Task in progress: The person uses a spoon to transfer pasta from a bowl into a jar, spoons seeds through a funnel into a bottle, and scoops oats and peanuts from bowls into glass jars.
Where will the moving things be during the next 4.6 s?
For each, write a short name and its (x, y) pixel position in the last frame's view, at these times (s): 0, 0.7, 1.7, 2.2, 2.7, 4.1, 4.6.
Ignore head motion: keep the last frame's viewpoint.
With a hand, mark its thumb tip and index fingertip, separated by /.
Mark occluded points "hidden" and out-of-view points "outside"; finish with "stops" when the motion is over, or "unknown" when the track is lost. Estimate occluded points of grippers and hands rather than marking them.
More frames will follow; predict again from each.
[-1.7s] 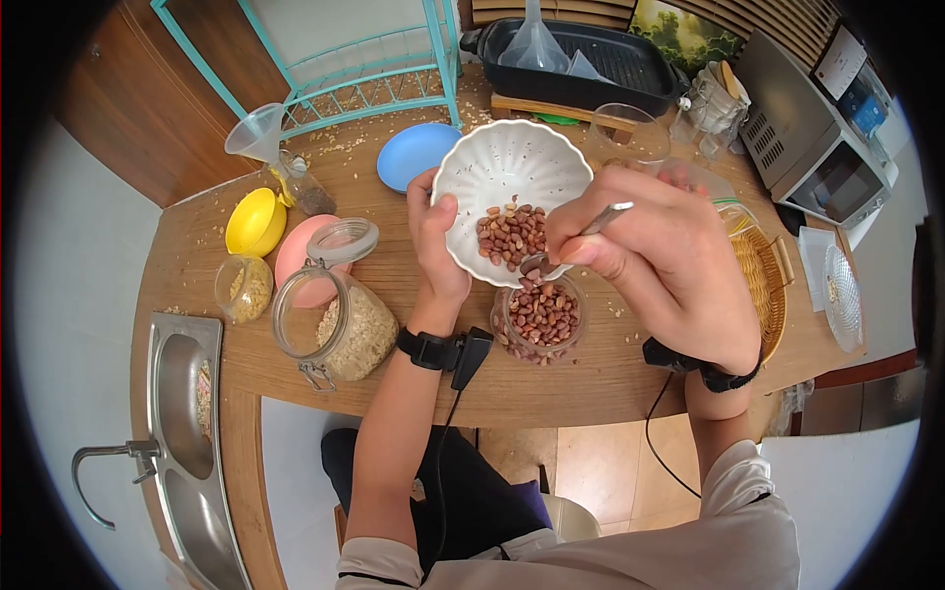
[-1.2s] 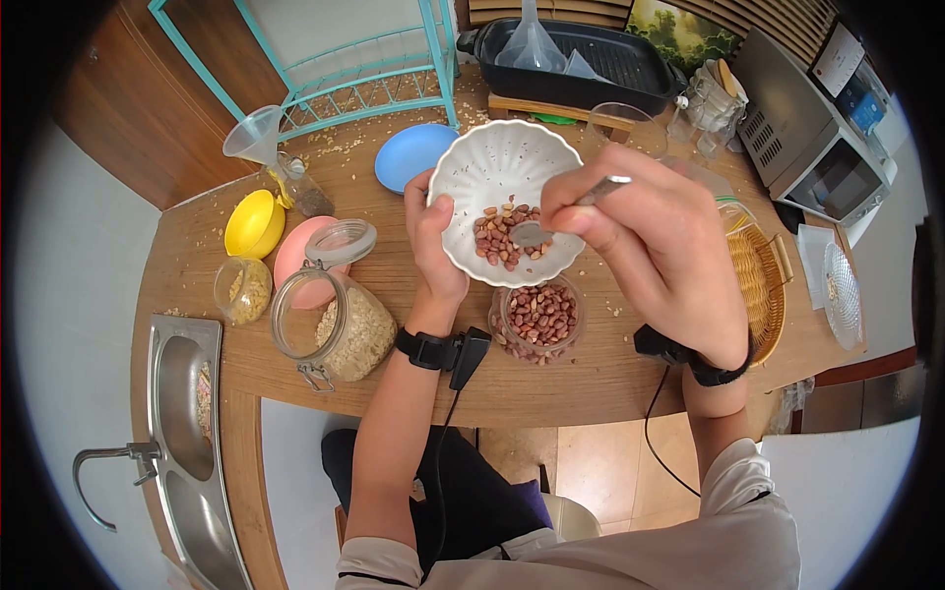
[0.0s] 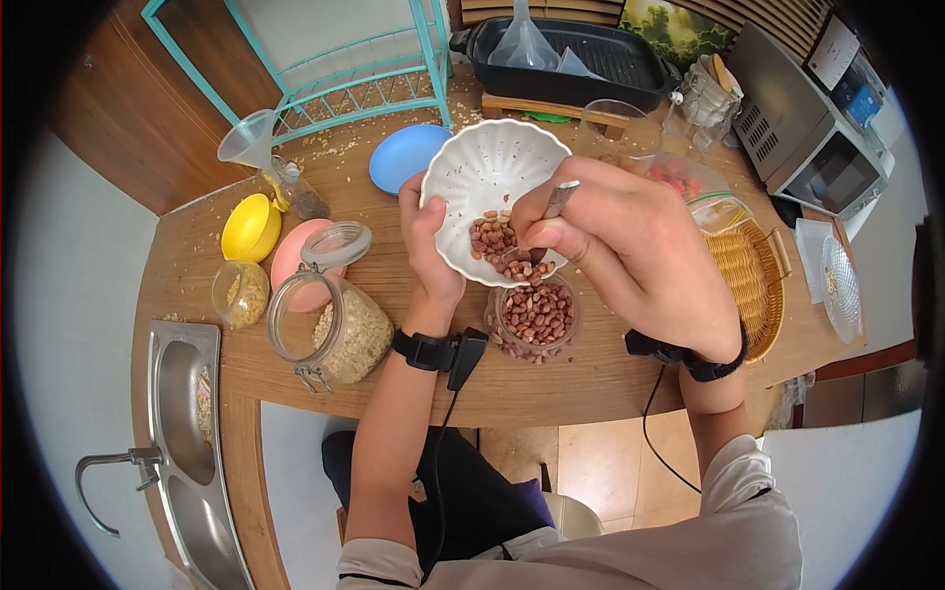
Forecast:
metal spoon: (549, 218) (558, 236) (602, 188) (595, 197) (607, 209) (601, 222) (602, 225)
right hand: (548, 235)/(557, 233) (554, 246)/(571, 250) (665, 176)/(637, 177) (656, 184)/(632, 185) (662, 198)/(638, 198) stops

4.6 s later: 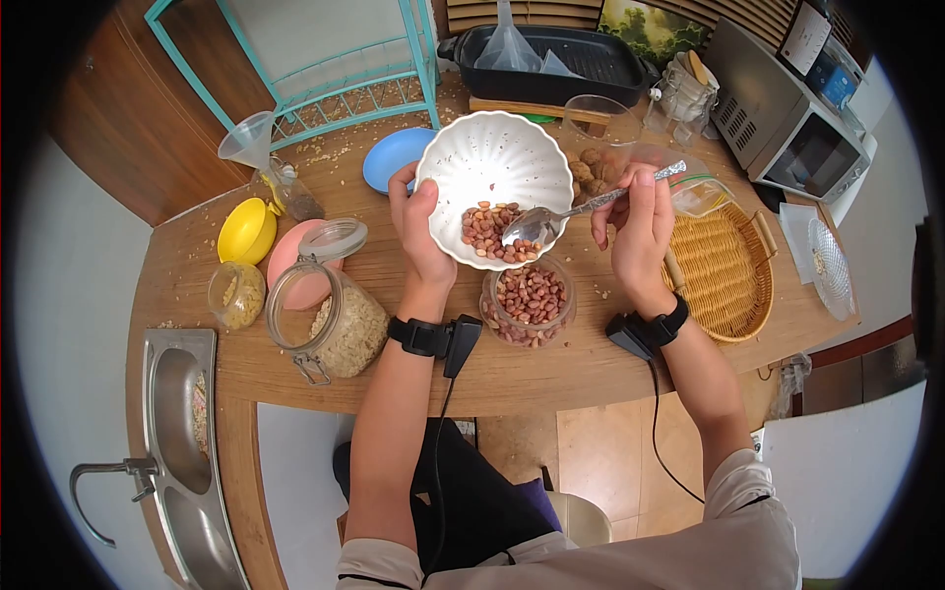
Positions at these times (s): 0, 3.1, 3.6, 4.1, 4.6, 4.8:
right hand: (647, 173)/(622, 181) (613, 168)/(590, 194) (623, 166)/(596, 195) (628, 165)/(602, 200) (636, 171)/(601, 199) (638, 171)/(603, 199)

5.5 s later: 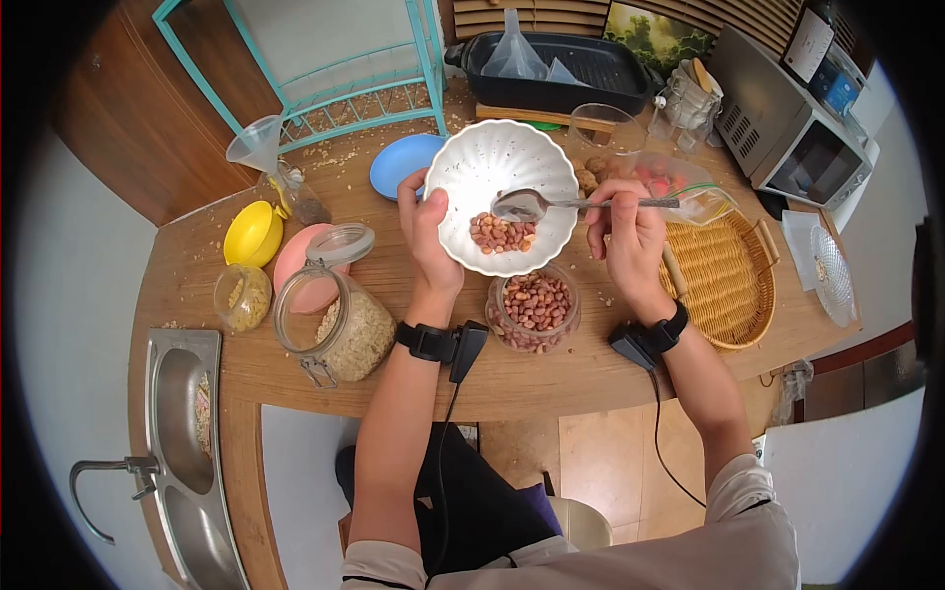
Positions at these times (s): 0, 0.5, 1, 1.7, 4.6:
metal spoon: (582, 204) (586, 213) (587, 213) (586, 214) (596, 223)
right hand: (625, 191)/(595, 199) (632, 184)/(599, 205) (643, 179)/(605, 200) (641, 177)/(605, 201) (662, 179)/(620, 206)

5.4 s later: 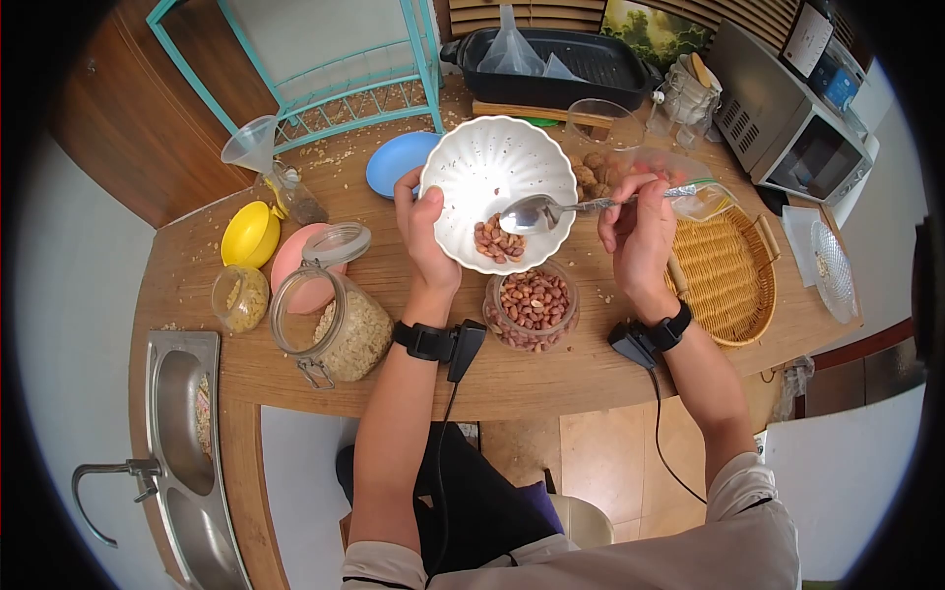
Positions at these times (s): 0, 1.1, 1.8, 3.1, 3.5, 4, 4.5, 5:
metal spoon: (594, 205) (566, 199) (568, 193) (553, 209) (563, 201) (568, 203) (575, 222) (576, 235)
left hand: (429, 189)/(436, 167) (426, 185)/(437, 175) (425, 194)/(451, 189) (435, 192)/(448, 195) stops
right hand: (663, 180)/(618, 197) (605, 181)/(578, 198) (601, 178)/(573, 192) (585, 182)/(562, 205) (600, 175)/(575, 197) (616, 173)/(585, 194) (625, 171)/(599, 202) (630, 175)/(600, 214)

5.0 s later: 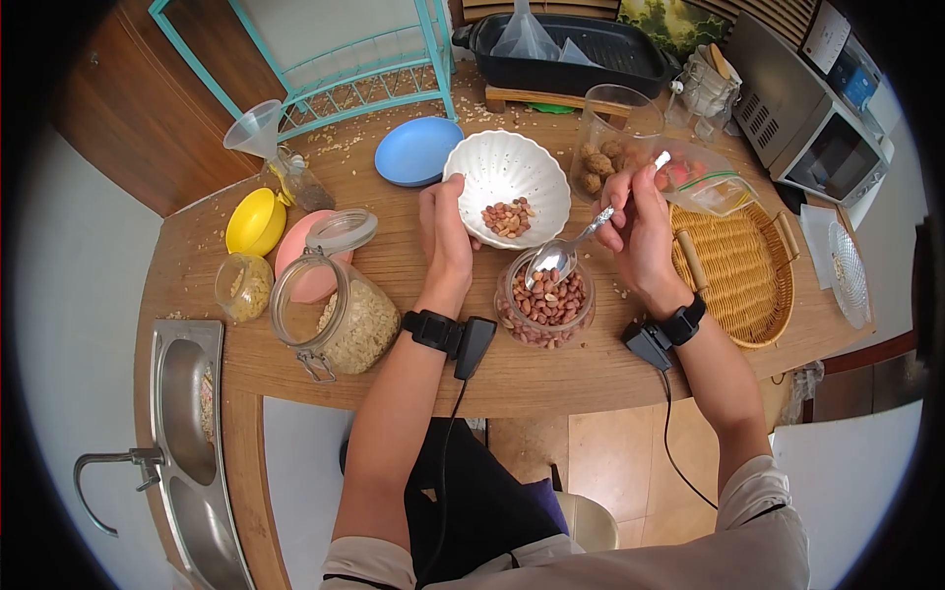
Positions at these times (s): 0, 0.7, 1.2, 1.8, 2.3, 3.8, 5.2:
metal spoon: (594, 226) (581, 180) (568, 189) (565, 201) (570, 194) (591, 221) (570, 197)
right hand: (651, 163)/(619, 204) (634, 164)/(594, 175) (604, 171)/(574, 189) (596, 172)/(571, 198) (606, 168)/(580, 191) (654, 163)/(619, 202) (607, 167)/(583, 193)

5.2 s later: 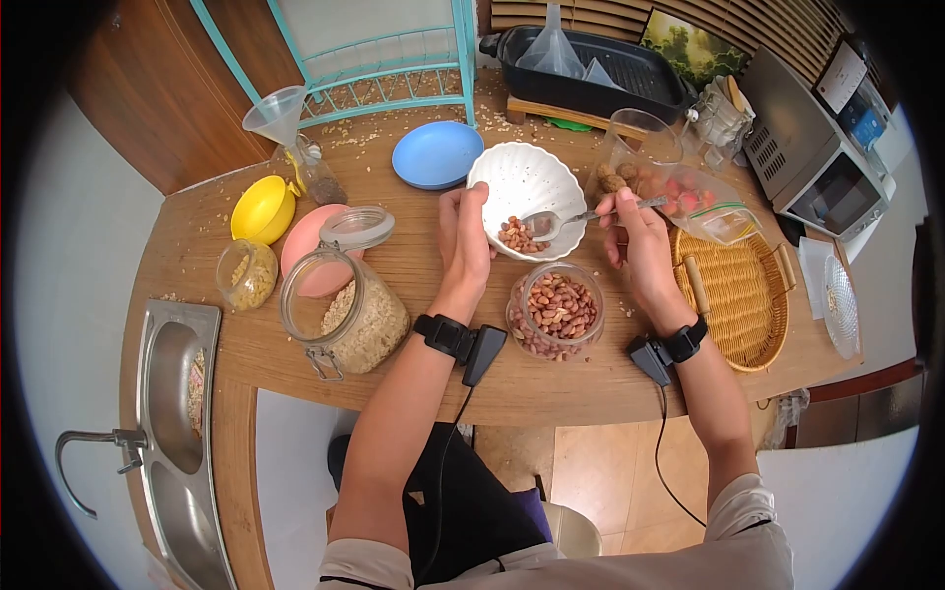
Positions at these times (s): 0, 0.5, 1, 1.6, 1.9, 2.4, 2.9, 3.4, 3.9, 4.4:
metal spoon: (589, 215) (587, 216) (597, 211) (611, 232) (618, 234) (600, 204) (590, 211) (581, 219) (573, 221) (572, 220)
right hand: (627, 190)/(601, 213) (620, 192)/(595, 213) (647, 184)/(617, 203) (668, 185)/(638, 213) (681, 190)/(644, 216) (649, 192)/(616, 195) (623, 193)/(597, 211) (616, 197)/(590, 218) (607, 201)/(585, 220) (605, 204)/(582, 218)

